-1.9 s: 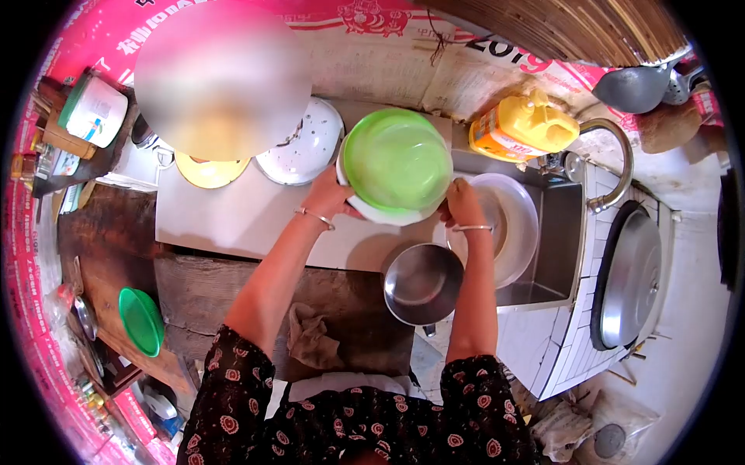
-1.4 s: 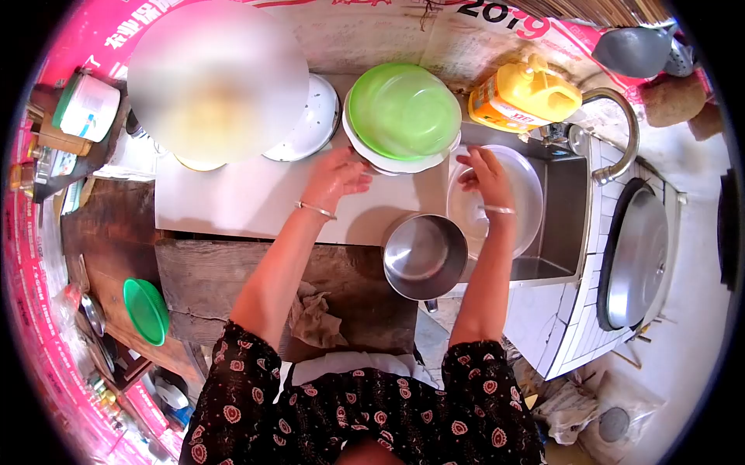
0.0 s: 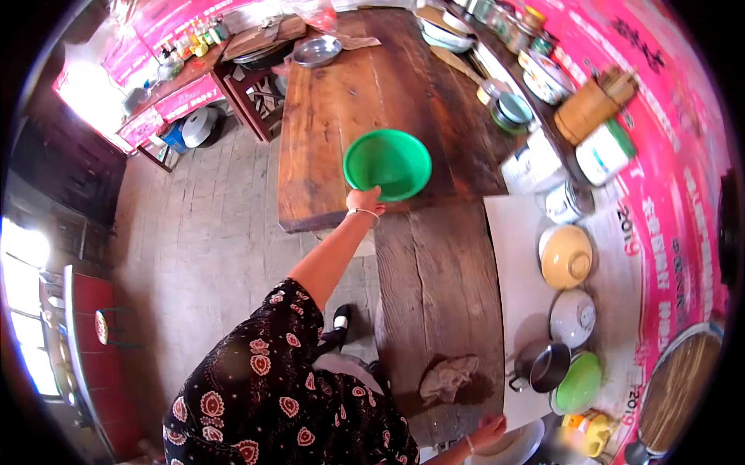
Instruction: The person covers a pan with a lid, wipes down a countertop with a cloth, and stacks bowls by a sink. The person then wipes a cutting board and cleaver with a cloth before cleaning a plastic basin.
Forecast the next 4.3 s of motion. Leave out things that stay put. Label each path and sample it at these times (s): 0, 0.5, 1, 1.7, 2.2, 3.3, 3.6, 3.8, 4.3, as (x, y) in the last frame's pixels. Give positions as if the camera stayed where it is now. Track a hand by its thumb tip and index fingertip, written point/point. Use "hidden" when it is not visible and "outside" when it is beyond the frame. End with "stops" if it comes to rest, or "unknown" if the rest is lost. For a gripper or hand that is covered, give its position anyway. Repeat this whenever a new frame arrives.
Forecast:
dark green plastic basin: (388, 165) (420, 149) stops
brown rag: (448, 378) (430, 349) (358, 290) hidden hidden hidden hidden hidden hidden
beige dishcloth: hidden hidden (270, 22) (270, 22) (270, 22) (270, 22) (270, 22) (267, 24) (246, 46)
left hand: (376, 187)/(377, 194) (339, 215)/(342, 211) (247, 243)/(254, 246) (203, 201)/(208, 193) (198, 158)/(202, 156) (191, 89)/(192, 88) (197, 68)/(197, 67) stops
right hand: (503, 417)/(503, 414) (453, 350)/(456, 345) (346, 243)/(349, 239) (315, 215)/(325, 206) (289, 138)/(292, 141) (254, 44)/(257, 43) (256, 20)/(267, 15) (260, 23)/(270, 14) (242, 45)/(237, 44)

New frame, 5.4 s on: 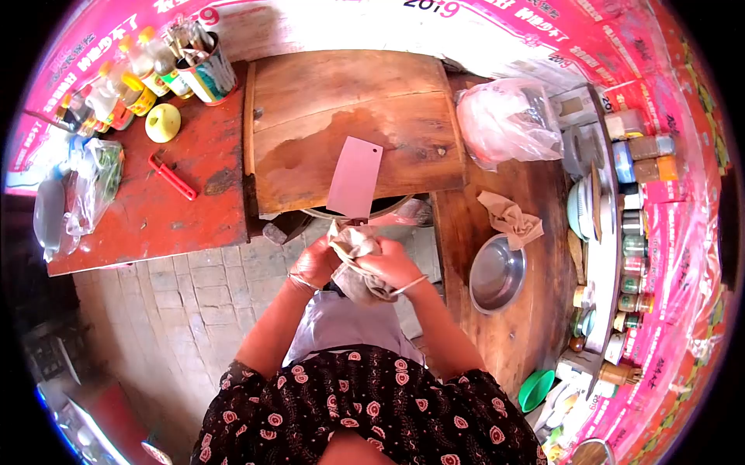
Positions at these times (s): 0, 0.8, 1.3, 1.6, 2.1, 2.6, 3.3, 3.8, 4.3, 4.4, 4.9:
beige dishcloth: (361, 265) (346, 135) (339, 176) (287, 158) (339, 247) (302, 162) (360, 120) stops
cleaver: (354, 180) (263, 173) (253, 179) (254, 212) (232, 201) (265, 246) (396, 108) (616, 219) (636, 211) (633, 214) (628, 210)
red basket in a plastic bag: (509, 122) (509, 122) (509, 122) (509, 122) (509, 122) (509, 122) (509, 122) (509, 122) (428, 122) (436, 124) (452, 131)
left hand: (324, 235)/(351, 228) (275, 260)/(263, 222) (227, 271)/(223, 230) (224, 282)/(223, 240) (243, 295)/(228, 244) (282, 343)/(275, 290) (420, 233)/(421, 200) (507, 153)/(509, 144) (403, 120)/(396, 109) (417, 120)/(410, 108) (431, 124)/(424, 103)
right hand: (356, 258)/(356, 244) (332, 156)/(342, 153) (323, 178)/(317, 157) (254, 211)/(253, 191) (303, 270)/(308, 256) (260, 203)/(265, 184) (380, 263)/(382, 239) (612, 227)/(605, 228) (629, 226)/(624, 222) (628, 223)/(623, 219) (541, 184)/(548, 170)

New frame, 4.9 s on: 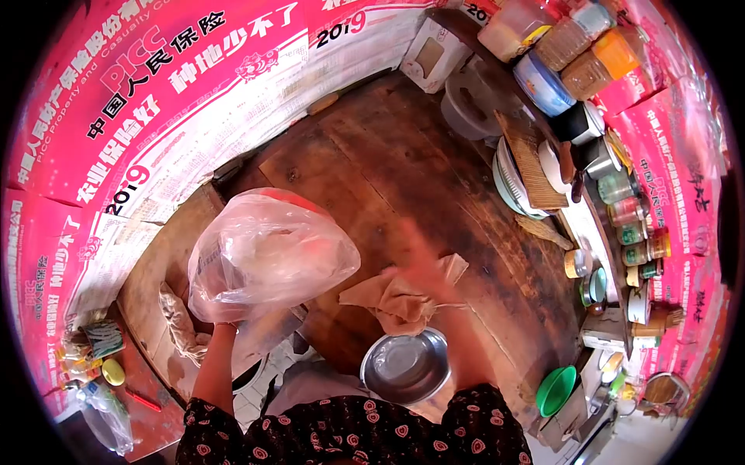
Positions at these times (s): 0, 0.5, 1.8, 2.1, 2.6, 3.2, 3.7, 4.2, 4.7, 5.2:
red basket in a plastic bag: (268, 253) (299, 181) hidden hidden hidden hidden hidden hidden hidden hidden
peach cloth: (402, 298) (402, 298) (402, 298) (402, 298) (420, 242) (412, 229) stops
red peeler: (143, 401) (143, 401) (143, 401) (143, 401) (143, 401) (143, 401) (135, 401) (91, 397) (69, 369) (82, 364)
left hand: (232, 283)/(211, 270) (223, 281)/(212, 265) (226, 272)/(215, 258) (225, 275)/(214, 261) (230, 299)/(216, 281) (178, 418)/(172, 418) (148, 400)/(148, 405) (101, 395)/(99, 393) (82, 368)/(78, 366) (92, 365)/(84, 363)
right hand: (386, 269)/(402, 223) (313, 231)/(315, 224) (461, 90)/(460, 90) (421, 286)/(427, 269) (434, 257)/(446, 239) (195, 352)/(173, 329) (203, 357)/(185, 346) (198, 361)/(183, 349) (201, 360)/(182, 347) (191, 357)/(180, 344)

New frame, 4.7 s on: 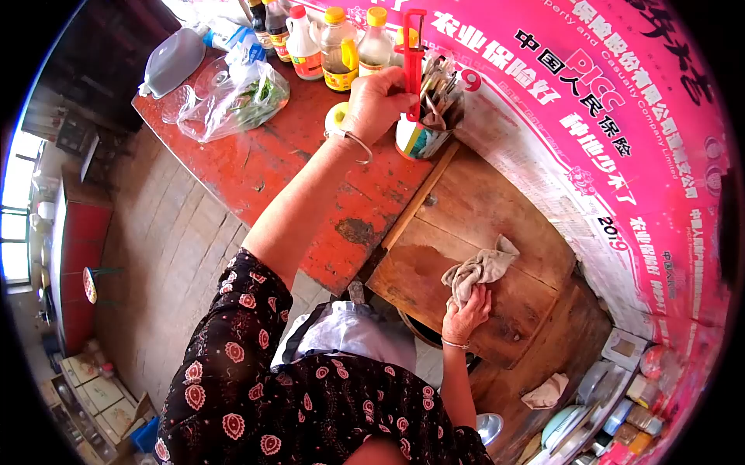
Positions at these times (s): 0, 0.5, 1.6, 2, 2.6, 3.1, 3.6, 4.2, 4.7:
beige dishcloth: (480, 270) (481, 270) (216, 241) (295, 150) (217, 185) (233, 173) (186, 120) (211, 155) (291, 171)
red peeler: (413, 64) (427, 106) (429, 122) stops
clear glass bowl: (177, 106) (177, 106) (177, 106) (177, 106) (177, 106) (173, 104) (137, 139) (158, 126) (185, 126)
left hand: (415, 100)/(415, 88) (412, 119)/(413, 100) (177, 207)/(176, 204) (162, 238)/(162, 234) (156, 195)/(159, 194) (171, 113)/(174, 115) (135, 156)/(143, 149) (159, 144)/(169, 134) (193, 147)/(203, 134)
right hand: (456, 301)/(476, 285) (463, 294)/(479, 283) (226, 234)/(218, 214) (279, 168)/(282, 153) (208, 194)/(214, 175) (219, 189)/(220, 162) (170, 138)/(170, 123) (203, 174)/(203, 159) (279, 190)/(294, 173)

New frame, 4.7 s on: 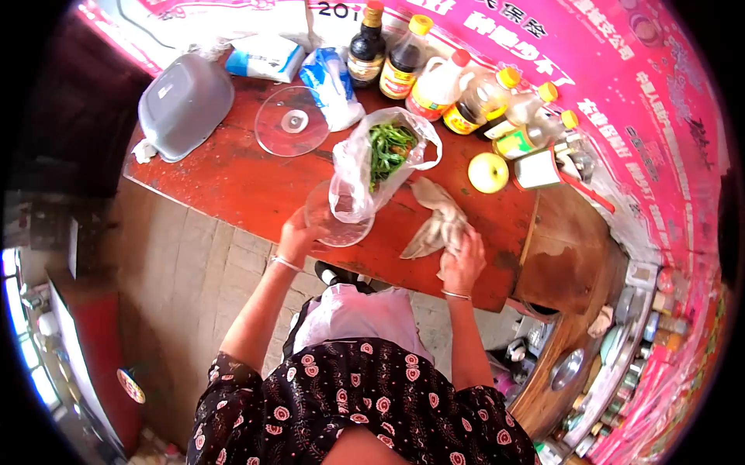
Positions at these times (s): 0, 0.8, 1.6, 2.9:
beige dishcloth: (439, 224) (445, 239) stops
clear glass bowl: (339, 213) (301, 218) hidden hidden
plastic bag of greens: (382, 158) (358, 155) (350, 153) (350, 153)
crumpled white tissue: (144, 151) (144, 151) (140, 134) (122, 152)
left hand: (325, 229)/(324, 207) (226, 210)/(223, 202) (137, 130)/(139, 132) (122, 152)/(121, 148)
right hand: (450, 250)/(465, 232) (310, 147)/(310, 130) (201, 141)/(206, 125) (121, 150)/(115, 149)

